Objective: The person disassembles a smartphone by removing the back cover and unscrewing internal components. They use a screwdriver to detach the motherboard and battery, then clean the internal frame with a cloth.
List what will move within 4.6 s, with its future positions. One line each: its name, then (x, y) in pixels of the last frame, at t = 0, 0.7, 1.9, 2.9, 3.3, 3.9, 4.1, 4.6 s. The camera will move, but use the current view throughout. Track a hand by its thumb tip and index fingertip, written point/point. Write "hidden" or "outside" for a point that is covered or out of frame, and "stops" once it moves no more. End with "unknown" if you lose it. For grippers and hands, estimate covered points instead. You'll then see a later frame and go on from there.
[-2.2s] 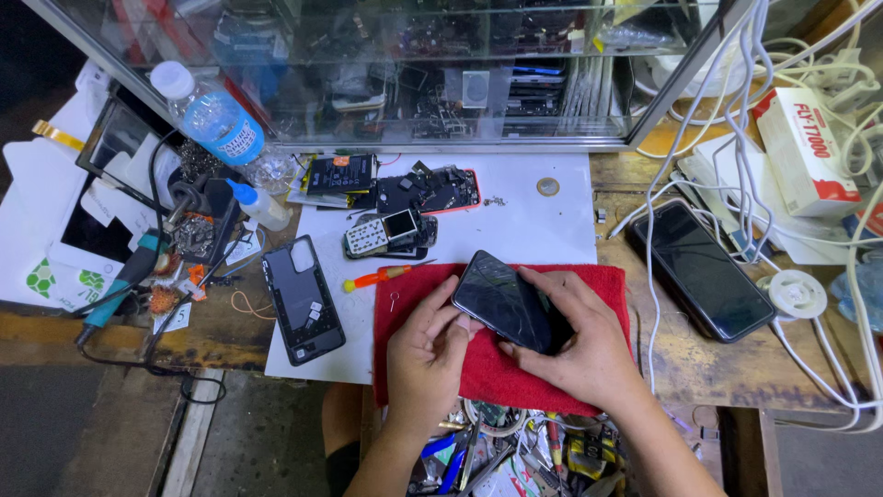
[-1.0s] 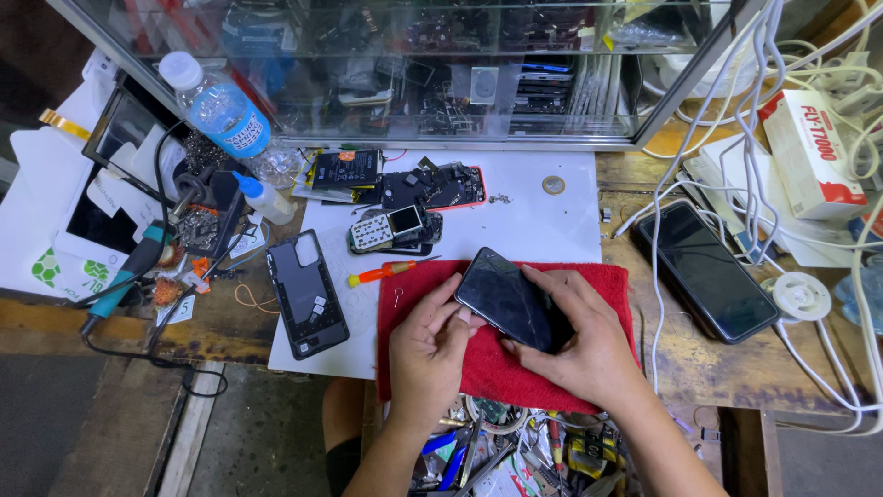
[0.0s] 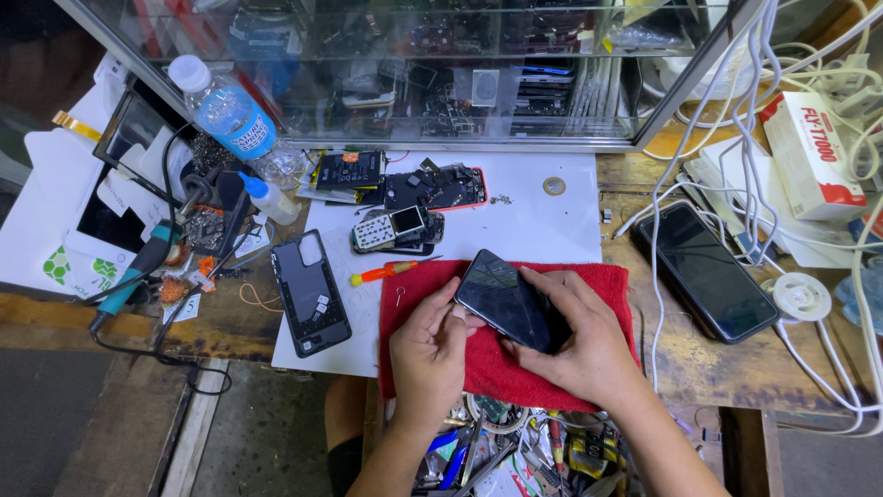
left hand: (458, 311)/(458, 281) (449, 315)/(455, 286) (443, 289)/(459, 278) (455, 333)/(469, 305) (452, 335)/(468, 315) (461, 323)/(473, 303) (471, 317)/(482, 289) (510, 290)/(519, 258)
right hand: (513, 349)/(524, 268) (519, 353)/(517, 272) (532, 363)/(500, 283) (551, 248)/(561, 241) stops

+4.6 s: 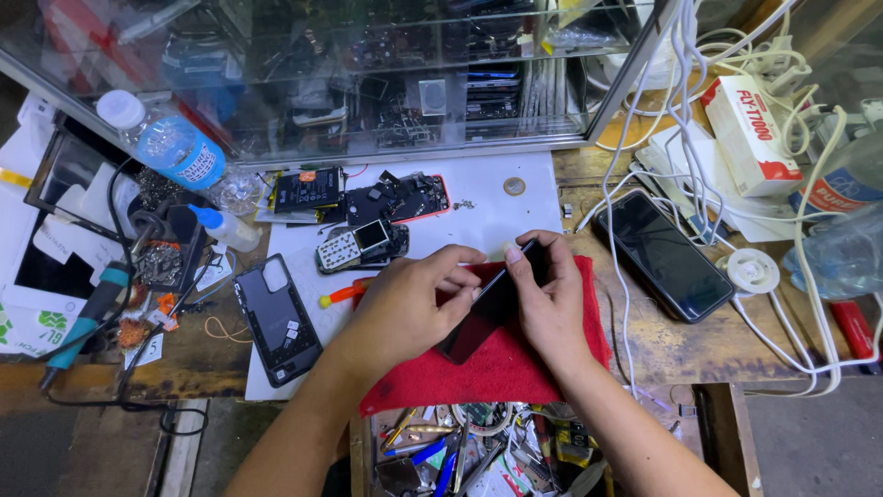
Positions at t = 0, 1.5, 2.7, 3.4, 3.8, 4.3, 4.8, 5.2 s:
black smartphone with back cover removed: (490, 302) (470, 289) (442, 316) (450, 332) (462, 333) (475, 326) (483, 321) (481, 323)
left hand: (473, 297)/(478, 264) (468, 232)/(472, 208) (391, 329)/(394, 310) (391, 334)/(393, 298) (398, 318)/(411, 298) (402, 317)/(415, 302) (419, 350)/(435, 329) (420, 357)/(436, 335)
right hand: (511, 253)/(520, 245) (465, 288)/(511, 212) (429, 368)/(442, 268) (449, 378)/(429, 287) (472, 377)/(426, 294) (518, 272)/(520, 237) (526, 246)/(520, 237) (521, 244)/(518, 238)

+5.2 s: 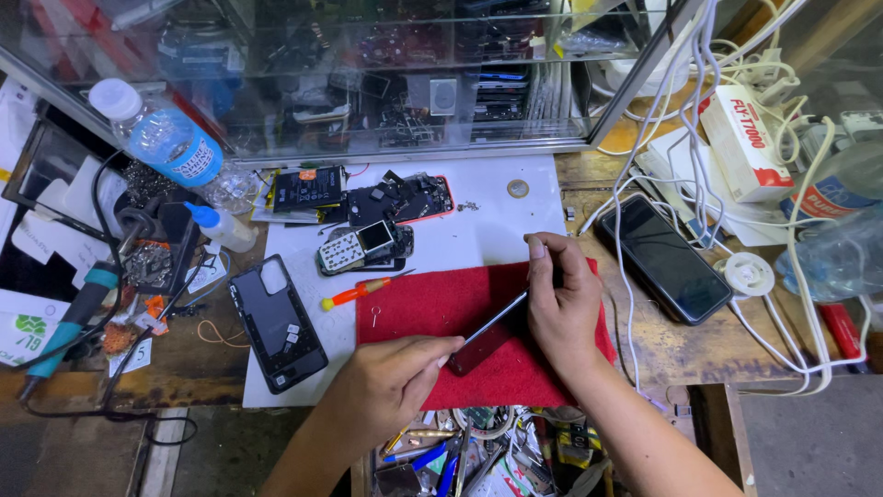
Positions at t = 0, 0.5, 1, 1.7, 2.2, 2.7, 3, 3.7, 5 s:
black smartphone with back cover removed: (497, 329) (497, 332) (509, 324) (526, 318) (530, 320) (527, 326) (507, 323) (511, 312) (520, 298)
left hand: (436, 363)/(453, 341) (456, 346)/(472, 312) (510, 310)/(526, 264) (539, 287)/(551, 241) (549, 283)/(569, 243) (558, 274)/(553, 245) (513, 368)/(493, 308) (504, 371)/(497, 323) (488, 387)/(495, 344)
right hand: (535, 249)/(531, 242) (536, 251)/(532, 243) (552, 246)/(539, 239) (611, 255)/(585, 212) (613, 258)/(585, 215) (593, 250)/(583, 218) (558, 247)/(564, 222) (498, 358)/(535, 264) (530, 339)/(508, 265)

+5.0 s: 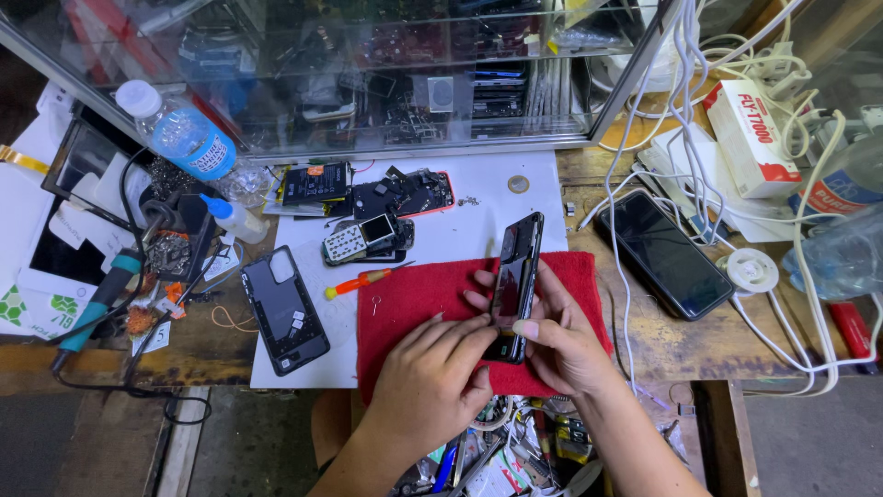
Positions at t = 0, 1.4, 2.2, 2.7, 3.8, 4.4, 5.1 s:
black smartphone with back cover removed: (515, 286) (530, 294) (533, 293) (533, 293) (532, 293) (516, 280) (462, 295)
left hand: (481, 371)/(488, 329) (504, 382)/(506, 357) (506, 387)/(509, 359) (510, 392)/(513, 360) (505, 387)/(511, 361) (488, 362)/(482, 330) (421, 300)/(423, 275)
right hand: (522, 325)/(504, 255) (581, 264)/(507, 251) (583, 264)/(508, 251) (584, 264)/(508, 250) (583, 264)/(506, 252) (524, 269)/(507, 233) (459, 343)/(462, 266)

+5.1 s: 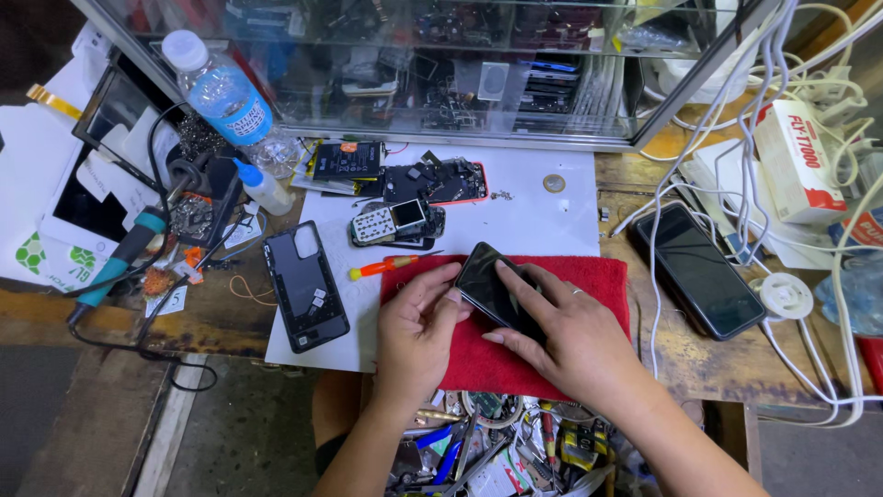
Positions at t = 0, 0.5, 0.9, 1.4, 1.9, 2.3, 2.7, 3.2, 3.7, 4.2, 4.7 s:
black smartphone with back cover removed: (499, 291) (497, 294) (497, 293) (495, 293) (489, 290) (489, 291) (489, 292) (489, 292) (513, 276) (546, 294) (548, 294)
right hand: (494, 340)/(504, 263) (492, 341)/(500, 263) (491, 341)/(499, 263) (491, 341)/(497, 266) (491, 335)/(498, 267) (489, 337)/(498, 265) (489, 334)/(495, 263) (492, 332)/(496, 264) (522, 315)/(524, 254) (581, 252)/(512, 260) (582, 253)/(515, 258)

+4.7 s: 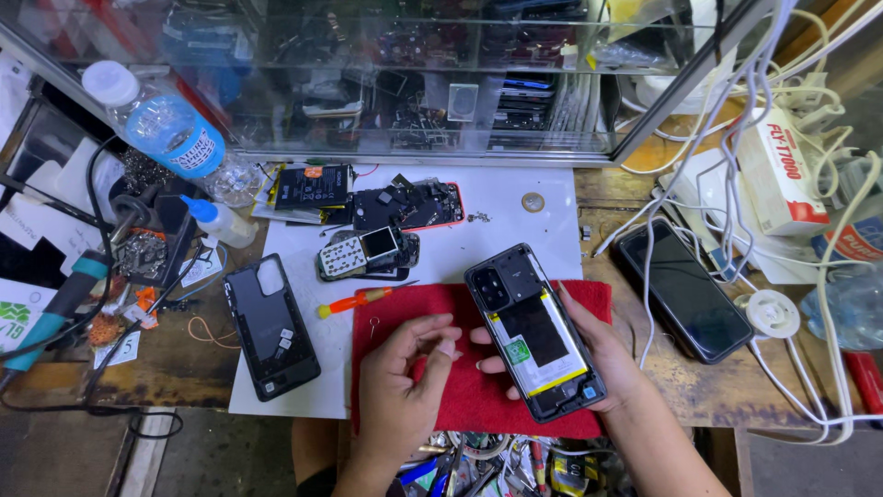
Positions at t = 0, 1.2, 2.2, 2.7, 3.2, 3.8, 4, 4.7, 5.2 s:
black smartphone with back cover removed: (534, 333) (539, 344) (530, 348) (529, 349) (531, 349) stops
left hand: (445, 345)/(446, 318) (472, 330)/(481, 296) (485, 348)/(494, 312) (485, 347)/(494, 312) (469, 349)/(485, 312) (483, 355)/(485, 319) (480, 357)/(483, 323) (479, 359)/(484, 325) (480, 356)/(490, 324)
right hand: (567, 288)/(497, 293) (549, 297)/(493, 331) (540, 296)/(497, 333) (541, 294)/(497, 336) (541, 291)/(495, 333) (542, 293)/(494, 333) (543, 294)/(498, 335) (542, 295)/(502, 341) (539, 293)/(507, 337)

